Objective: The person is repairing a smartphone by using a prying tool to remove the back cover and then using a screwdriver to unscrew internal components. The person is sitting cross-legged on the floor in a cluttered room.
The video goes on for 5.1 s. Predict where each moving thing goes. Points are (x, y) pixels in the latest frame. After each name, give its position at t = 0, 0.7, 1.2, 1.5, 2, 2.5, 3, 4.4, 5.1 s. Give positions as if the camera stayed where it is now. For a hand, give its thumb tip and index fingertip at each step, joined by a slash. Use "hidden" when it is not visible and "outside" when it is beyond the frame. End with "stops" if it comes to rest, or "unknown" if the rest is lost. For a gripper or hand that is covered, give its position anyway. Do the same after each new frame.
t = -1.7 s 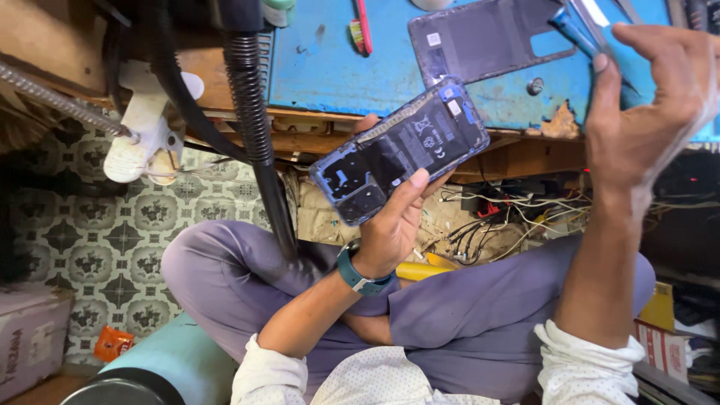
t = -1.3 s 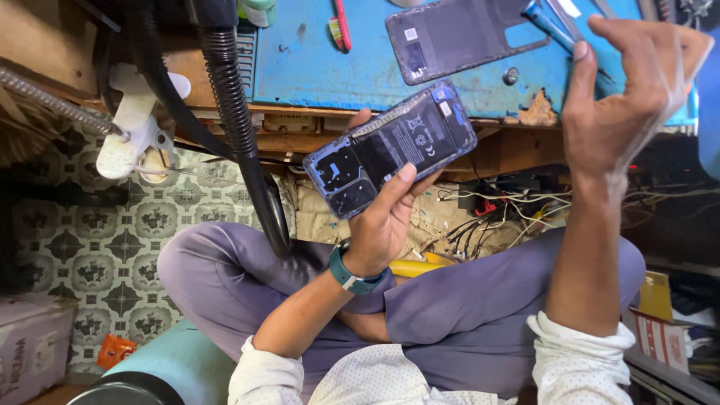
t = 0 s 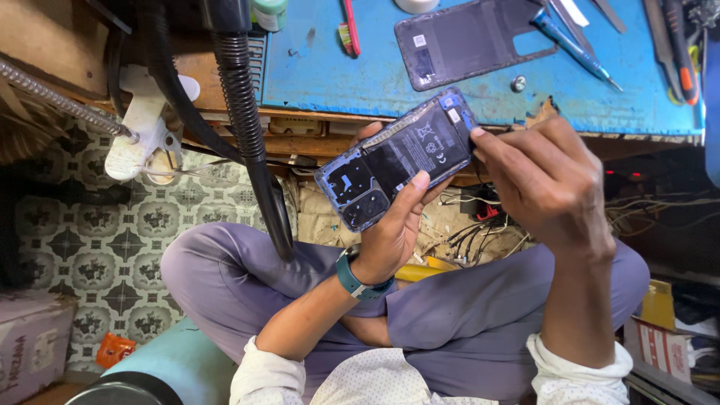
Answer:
blue smartphone with exposed battery: (398, 159) (382, 176) (461, 266) (392, 246) (374, 238) (386, 229) (391, 236) (401, 218) (397, 214)
thin whitish string: (202, 168) (202, 168) (190, 181) (181, 189) (166, 204) (342, 206) (294, 237) (272, 261) (262, 263)
left hand: (422, 179)/(382, 126) (402, 197)/(362, 146) (447, 256)/(479, 245) (347, 192)/(408, 217) (334, 186)/(384, 206) (367, 200)/(393, 205) (381, 222)/(390, 208) (387, 195)/(392, 169) (383, 194)/(386, 170)
right hand: (489, 150)/(478, 130) (491, 138)/(486, 128) (542, 170)/(551, 153) (293, 344)/(265, 295) (139, 250)/(142, 218) (548, 288)/(530, 283) (492, 198)/(484, 186) (417, 191)/(429, 192) (406, 195)/(415, 193)

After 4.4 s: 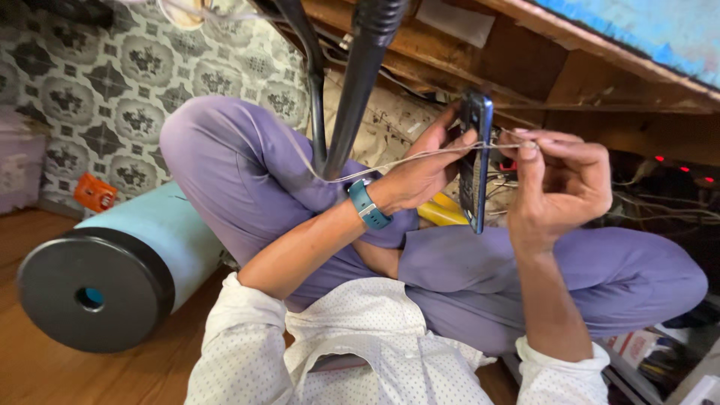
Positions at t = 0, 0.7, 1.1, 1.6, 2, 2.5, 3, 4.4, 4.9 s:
blue smartphone with exposed battery: (476, 163) (473, 157) (469, 154) (477, 199) (507, 174) (497, 168) (496, 171) (506, 182) (509, 223)
thin whitish string: (332, 180) (317, 178) (317, 178) (242, 55) (242, 55) (242, 55) (242, 55) (242, 55) hidden
left hand: (475, 132)/(486, 98) (470, 128)/(477, 96) (476, 134)/(471, 86) (492, 192)/(507, 143) (470, 136)/(482, 132) (465, 137)/(461, 133) (464, 133)/(465, 131) unknown
right hand: (529, 142)/(543, 149) (509, 142)/(524, 144) (505, 139)/(514, 139) (506, 175)/(527, 150) (512, 170)/(531, 127) (492, 170)/(548, 131) (493, 169)/(538, 129) (509, 180)/(552, 139) (521, 254)/(547, 238)

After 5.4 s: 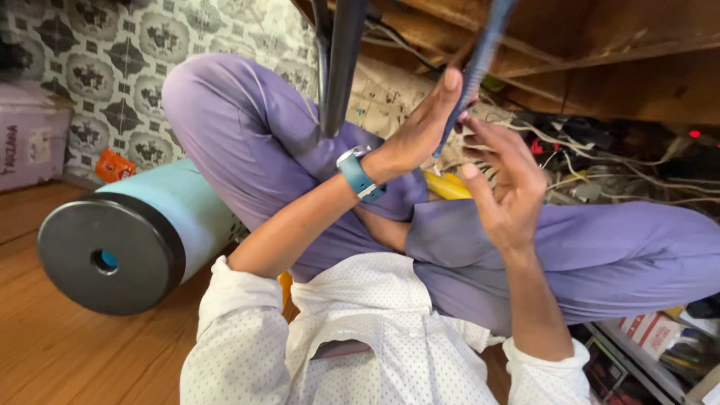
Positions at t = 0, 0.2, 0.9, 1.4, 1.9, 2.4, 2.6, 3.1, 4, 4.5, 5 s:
blue smartphone with exposed battery: (476, 68) (483, 86) (473, 91) (471, 97) (473, 102) (471, 101) (471, 102) (474, 103) (482, 151) stops
left hand: (469, 85)/(475, 57) (473, 110)/(471, 75) (477, 124)/(458, 59) (482, 128)/(457, 54) (487, 131)/(460, 56) (481, 125)/(461, 62) (479, 126)/(460, 64) (480, 135)/(453, 64) (485, 149)/(505, 135) (482, 151)/(506, 137) (482, 151)/(492, 151)
right hand: (468, 168)/(479, 127) (465, 164)/(478, 126) (470, 172)/(487, 125) (463, 174)/(477, 132) (466, 174)/(477, 137) (471, 171)/(483, 129) (470, 174)/(482, 129) (464, 179)/(473, 140) (465, 180)/(471, 185) (455, 179)/(461, 187) (452, 178)/(458, 187)

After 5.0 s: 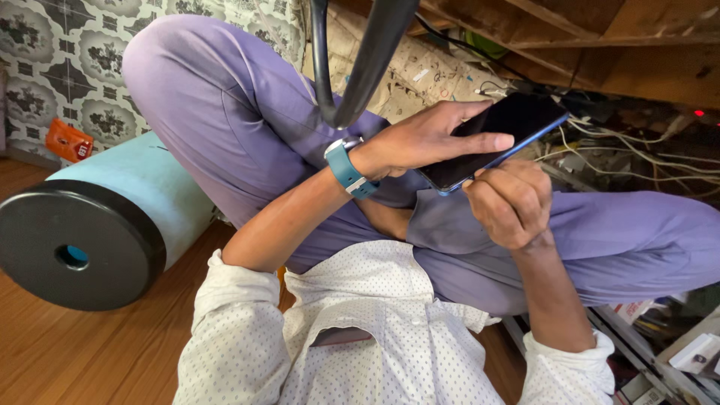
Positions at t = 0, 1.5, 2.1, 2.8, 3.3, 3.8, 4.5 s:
blue smartphone with exposed battery: (495, 142) (493, 153) (493, 171) (513, 162) (507, 125) (503, 134) (494, 143)
left hand: (505, 143)/(509, 138) (506, 174)/(510, 128) (507, 206)/(511, 158) (503, 195)/(517, 125) (499, 170)/(499, 83) (493, 175)/(511, 89) (472, 168)/(531, 106)
right hand: (466, 170)/(474, 181) (517, 155)/(527, 163) (529, 170)/(549, 178) (563, 171)/(612, 143) (543, 141)/(561, 117) (535, 161)/(603, 160) (541, 162)/(546, 137)

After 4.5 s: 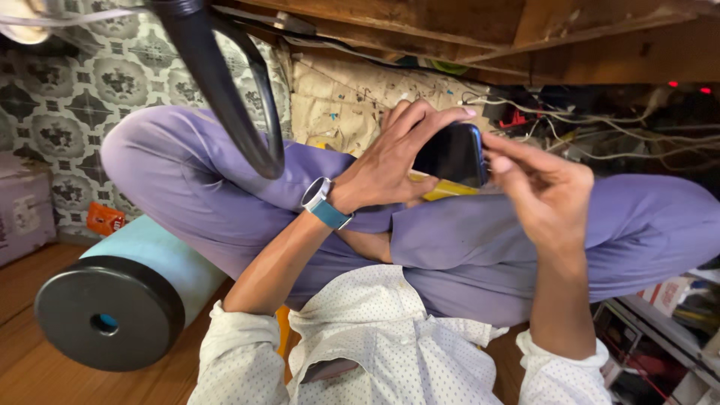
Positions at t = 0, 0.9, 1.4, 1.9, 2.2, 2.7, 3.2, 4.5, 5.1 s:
blue smartphone with exposed battery: (444, 154) (433, 162) (426, 171) (415, 115) (401, 119) (395, 114) (402, 129) (432, 164) (413, 113)
left hand: (434, 181)/(465, 114) (426, 193)/(468, 131) (412, 205)/(464, 149) (416, 135)/(377, 70) (410, 121)/(383, 85) (426, 126)/(369, 51) (415, 122)/(382, 56) (448, 165)/(420, 88) (392, 93)/(445, 89)
right hand: (496, 163)/(495, 137) (479, 186)/(485, 134) (470, 188)/(506, 148) (479, 175)/(479, 147) (443, 179)/(472, 156) (439, 183)/(483, 157) (425, 203)/(438, 150) (471, 150)/(488, 111) (396, 188)/(398, 172)

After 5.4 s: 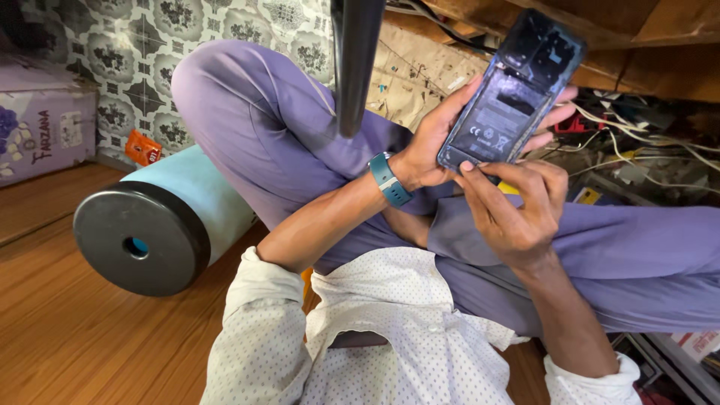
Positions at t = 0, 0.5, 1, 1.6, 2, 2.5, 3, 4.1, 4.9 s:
blue smartphone with exposed battery: (512, 94) (497, 86) (490, 88) (497, 90) (506, 116) (516, 186) (514, 187) (522, 178) (510, 189)
left hand: (478, 70)/(549, 73) (465, 67)/(529, 64) (462, 62)/(524, 61) (464, 72)/(523, 73) (517, 165)/(518, 64) (520, 169)/(539, 131) (520, 165)/(535, 133) (522, 181)/(557, 119) (518, 175)/(533, 135)
right hand: (464, 176)/(468, 168) (474, 167)/(469, 157) (475, 166)/(468, 158) (467, 176)/(469, 163) (579, 168)/(572, 127) (561, 165)/(568, 144) (584, 148)/(555, 148) (585, 147)/(581, 135) (581, 145)/(576, 143)

